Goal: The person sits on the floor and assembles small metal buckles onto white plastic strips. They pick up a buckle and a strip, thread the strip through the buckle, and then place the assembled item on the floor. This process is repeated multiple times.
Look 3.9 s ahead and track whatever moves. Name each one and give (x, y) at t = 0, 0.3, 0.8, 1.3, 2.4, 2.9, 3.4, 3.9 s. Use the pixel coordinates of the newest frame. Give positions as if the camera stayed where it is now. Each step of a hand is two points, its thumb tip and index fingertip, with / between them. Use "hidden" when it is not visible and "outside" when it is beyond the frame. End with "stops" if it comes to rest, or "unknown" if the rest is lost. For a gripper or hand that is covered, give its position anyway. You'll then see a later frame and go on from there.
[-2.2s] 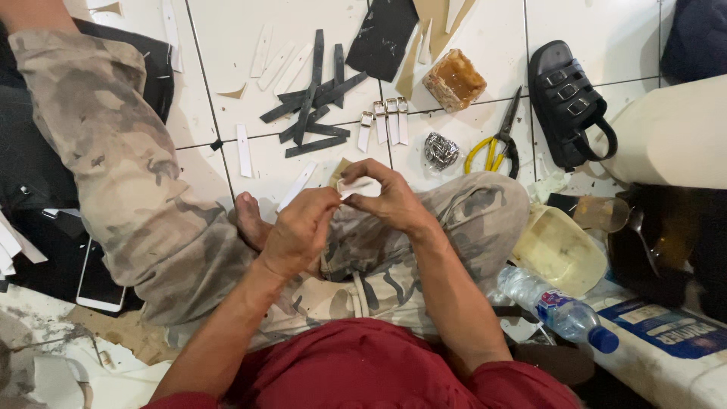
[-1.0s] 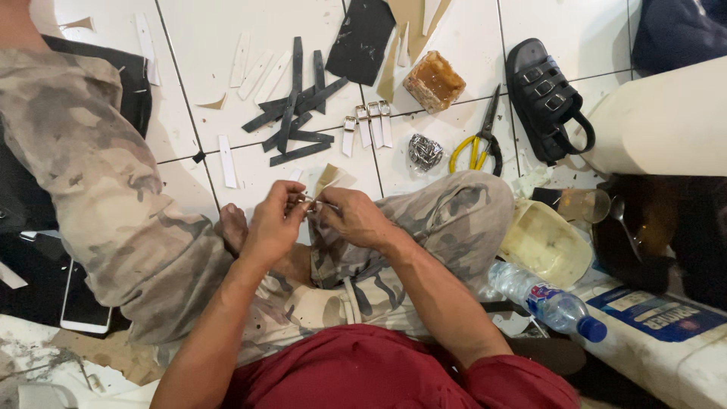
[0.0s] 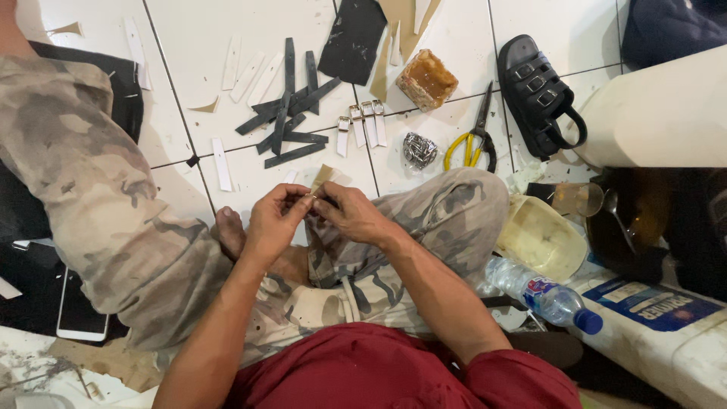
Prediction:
white plastic strip: (318, 200) (329, 221) (397, 139) (395, 131) (386, 132) stops
small metal buckle: (311, 200) (310, 205) (391, 112) (390, 107) stops
white plastic strip: (290, 178) (290, 178) (290, 178) (290, 178) (290, 178) (290, 178) (236, 203) (289, 202)
left hand: (309, 199)/(308, 191) (302, 198)/(302, 192) (286, 194)/(287, 189) (290, 197)/(290, 190) (147, 172)/(142, 159) (201, 175)/(197, 166) (271, 215)/(269, 202) (305, 202)/(303, 197)
right hand: (316, 204)/(317, 204) (314, 209)/(316, 207) (397, 137)/(397, 125) (397, 124)/(398, 116) (387, 128)/(388, 120) (375, 163)/(374, 159) (362, 165)/(362, 160) (332, 193)/(331, 191)

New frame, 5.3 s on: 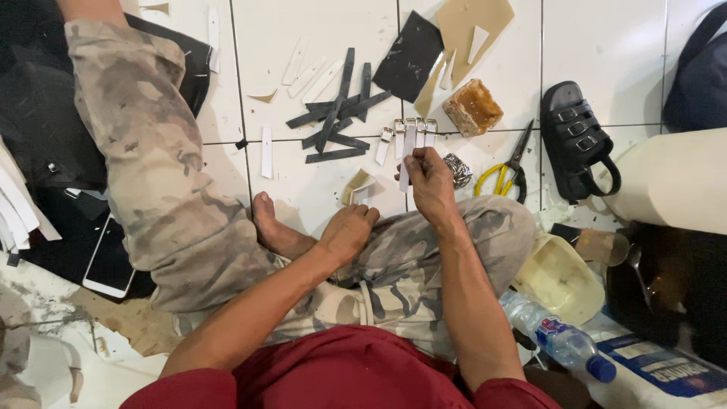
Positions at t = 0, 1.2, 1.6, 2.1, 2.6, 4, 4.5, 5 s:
white plastic strip: (407, 159) (358, 194) (359, 197) (378, 180) (374, 175) (370, 174) stops
small metal buckle: hidden (336, 194) (334, 189) (314, 210) (296, 229) stops
white plastic strip: (323, 81) (323, 81) (323, 81) (323, 81) (332, 70) (361, 169) (361, 171) (342, 165)
left hand: (367, 224)/(371, 221) (334, 187)/(331, 184) (329, 185)/(329, 182) (331, 218)/(336, 212) (328, 89)/(324, 88) (353, 177)/(357, 161) (353, 182)/(357, 165) (339, 173)/(340, 158)
right hand: (409, 158)/(409, 155) (348, 192)/(352, 192) (352, 190)/(353, 190) (378, 176)/(380, 177) (376, 175)/(377, 173) (372, 175)/(377, 167) stops

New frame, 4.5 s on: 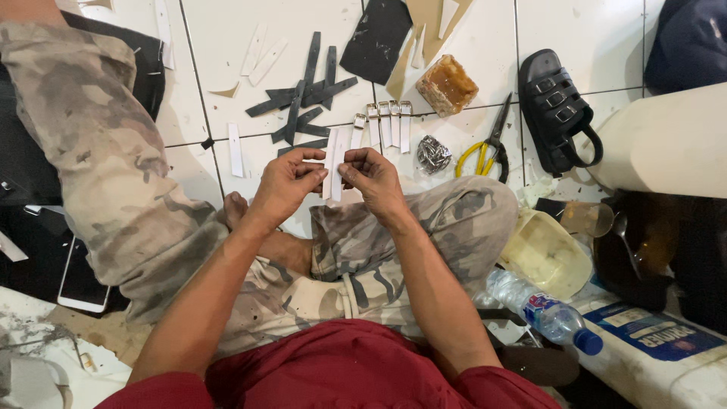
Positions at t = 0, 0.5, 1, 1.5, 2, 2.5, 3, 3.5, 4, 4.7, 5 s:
white plastic strip: (329, 162) (311, 157) (212, 109) stops
white plastic strip: (164, 34) (164, 34) (164, 34) (164, 34) (163, 27) (161, 45) (311, 153) (324, 160) stops
left hand: (322, 175)/(325, 157) (308, 167)/(308, 151) (209, 117)/(204, 108) (181, 83)/(180, 74) (168, 62)/(162, 49) (176, 70)/(147, 41) (303, 172)/(310, 159) (315, 181)/(323, 172) stops

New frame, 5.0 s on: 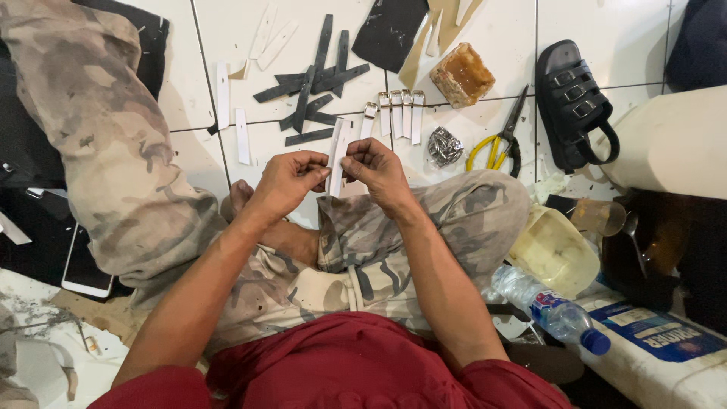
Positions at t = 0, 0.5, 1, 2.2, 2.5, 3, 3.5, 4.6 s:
white plastic strip: (223, 95) (223, 95) (223, 95) (216, 86) (207, 84) (201, 84) (199, 83) (190, 81)
white plastic strip: (334, 152) (294, 141) (200, 86) (195, 78) stops
left hand: (326, 171)/(334, 163) (291, 164)/(293, 149) (193, 104)/(182, 83) (212, 104)/(208, 102) (206, 101)/(200, 99) (196, 95)/(193, 94) (224, 116)/(200, 101) (146, 109)/(144, 99)

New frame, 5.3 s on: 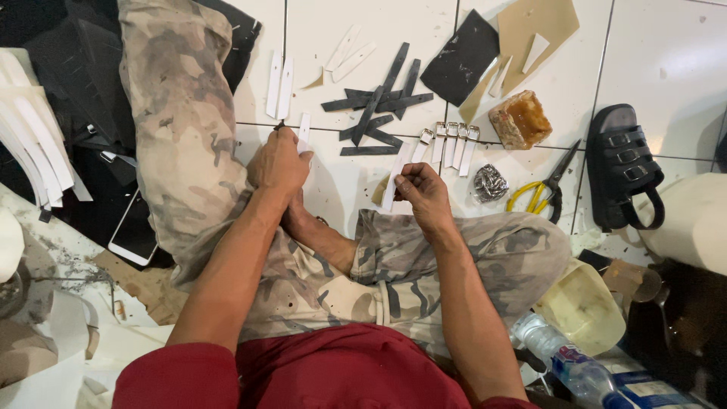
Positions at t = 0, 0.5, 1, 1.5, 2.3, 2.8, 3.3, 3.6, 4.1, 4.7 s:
white plastic strip: (303, 134) (299, 125) (315, 38) (306, 32) (279, 82) (281, 81) (317, 116) hidden hidden hidden
white plastic strip: (353, 61) (353, 61) (353, 61) (353, 61) (353, 61) (353, 61) (353, 61) (353, 61) (359, 43) hidden
left hand: (309, 154)/(295, 143) (306, 129)/(297, 122) (296, 50)/(301, 41) (290, 50)/(293, 36) (269, 97)/(266, 88) (270, 99)/(269, 89) (302, 127)/(304, 121) (339, 73)/(342, 60) (337, 72)/(352, 44) (334, 74)/(349, 33)

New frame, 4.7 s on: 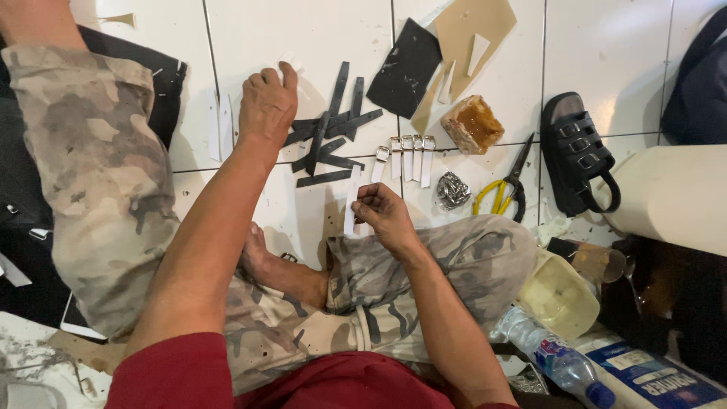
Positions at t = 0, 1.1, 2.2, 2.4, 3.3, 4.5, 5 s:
white plastic strip: (352, 201) (350, 206) (351, 206) (350, 205) (349, 204) (346, 207) (335, 202)
white plastic strip: hidden (241, 189) (241, 189) (241, 189) (241, 189) (237, 199) (251, 201)
white plastic strip: hidden (275, 183) (252, 126) (278, 105) (284, 86) stops
left hand: (275, 106)/(281, 63) (270, 194)/(268, 186) (246, 134)/(245, 123) (265, 107)/(270, 95) (217, 154)/(210, 144) (258, 188)/(252, 177) (273, 191)/(270, 175)
right hand: (355, 204)/(359, 197) (350, 212)/(357, 199) (351, 212)/(357, 199) (353, 210)/(356, 201) (350, 210)/(356, 198) (345, 218)/(353, 200) (329, 199)/(336, 190)

